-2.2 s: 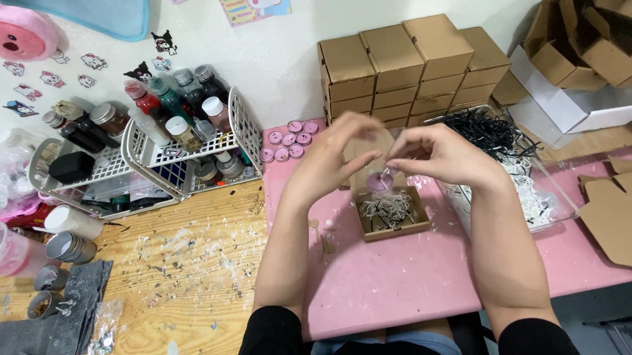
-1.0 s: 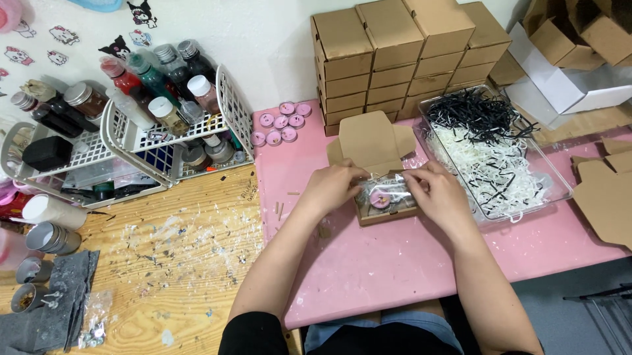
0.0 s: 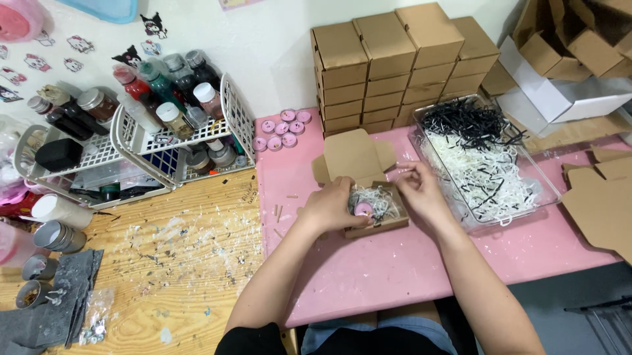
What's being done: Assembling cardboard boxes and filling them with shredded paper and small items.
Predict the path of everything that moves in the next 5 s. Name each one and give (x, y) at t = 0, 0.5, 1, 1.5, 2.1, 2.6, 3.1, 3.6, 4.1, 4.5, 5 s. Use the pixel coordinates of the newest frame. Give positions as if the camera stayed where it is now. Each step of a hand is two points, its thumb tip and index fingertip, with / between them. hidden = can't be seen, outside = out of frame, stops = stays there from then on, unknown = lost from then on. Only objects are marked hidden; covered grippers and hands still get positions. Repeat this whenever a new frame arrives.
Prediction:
pink tealight candle in clear bag: (364, 209) (382, 177) (382, 177) (382, 177) (382, 177) hidden hidden hidden hidden hidden hidden
small brown cardboard box: (371, 202) (372, 203) (394, 175) (391, 172) (388, 172) (392, 176) (390, 179) (385, 182) (384, 193) (386, 191) (391, 178)
left hand: (367, 226)/(345, 186) (351, 237)/(344, 188) (370, 206)/(338, 137) (373, 192)/(346, 143) (367, 182)/(351, 157) (367, 182)/(357, 150) (367, 179)/(366, 157) (358, 173)/(364, 147) (358, 181)/(369, 150) (363, 183)/(368, 151) (371, 179)/(364, 150)
right hand: (395, 182)/(398, 168) (392, 187)/(396, 182) (423, 161)/(420, 150) (435, 163)/(431, 151) (430, 162)/(434, 141) (437, 168)/(419, 157) (428, 174)/(408, 168) (399, 191)/(391, 169) (401, 189)/(384, 169) (407, 186)/(376, 173) (394, 181)/(406, 149)

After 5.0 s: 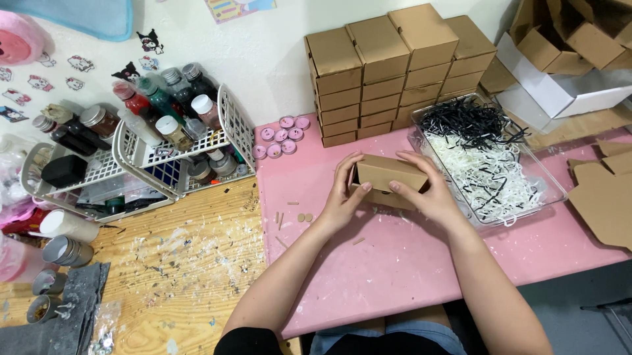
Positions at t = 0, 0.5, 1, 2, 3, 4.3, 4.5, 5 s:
small brown cardboard box: (389, 181) (376, 177) (365, 168) (470, 23) stops
die-cut cardboard box blank: (603, 198) (603, 198) (603, 198) (603, 198) outside (458, 138) (423, 150) (393, 184)
left hand: (368, 184)/(360, 155) (353, 175)/(358, 157) (338, 162)/(339, 146) (344, 112)/(314, 93) (516, 229)/(526, 209) (347, 161)/(353, 149) (325, 148)/(319, 137) (371, 234)/(377, 208)
right hand: (391, 185)/(401, 152) (382, 196)/(377, 175) (378, 206)/(376, 184) (436, 50)/(449, 17) (570, 210)/(590, 191) (505, 139)/(592, 109) (498, 154)/(512, 141) (427, 226)/(437, 228)

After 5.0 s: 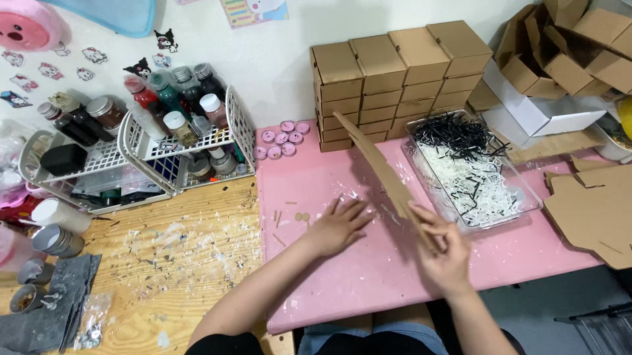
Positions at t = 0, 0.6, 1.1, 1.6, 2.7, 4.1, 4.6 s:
die-cut cardboard box blank: (387, 182) (320, 194) (357, 190) (360, 217) (359, 217) (365, 210) (392, 168)
left hand: (364, 235)/(370, 210) (281, 168)/(303, 155) (290, 175)/(297, 165) (344, 180)/(345, 170) (340, 183)/(350, 172) (331, 165)/(325, 153) (318, 205)/(342, 160)
right hand: (417, 227)/(426, 228) (385, 238)/(373, 236) (415, 211)/(407, 212) (393, 254)/(381, 244) (371, 272)/(350, 218) (392, 225)/(408, 202) (447, 186)/(458, 165)

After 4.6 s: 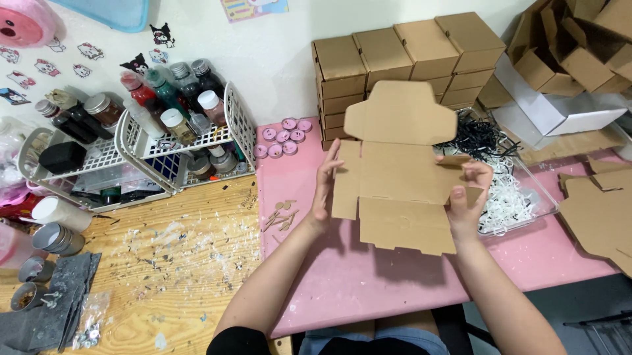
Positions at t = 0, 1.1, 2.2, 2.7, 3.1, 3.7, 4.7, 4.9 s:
die-cut cardboard box blank: (397, 174) (377, 199) (373, 187) (352, 173) (366, 170) (344, 166) (340, 169) (359, 184)
left hand: (319, 209)/(345, 161) (369, 221)/(364, 185) (381, 256)/(357, 245) (361, 232)/(328, 214) (356, 215)/(323, 195) (345, 204)/(312, 189) (295, 206)/(284, 184) (308, 211)/(299, 190)
right hand: (456, 190)/(467, 167) (383, 234)/(387, 191) (396, 208)/(392, 196) (420, 205)/(403, 191) (421, 203)/(405, 191) (419, 213)/(426, 191) (444, 198)/(447, 184) (413, 205)/(417, 190)

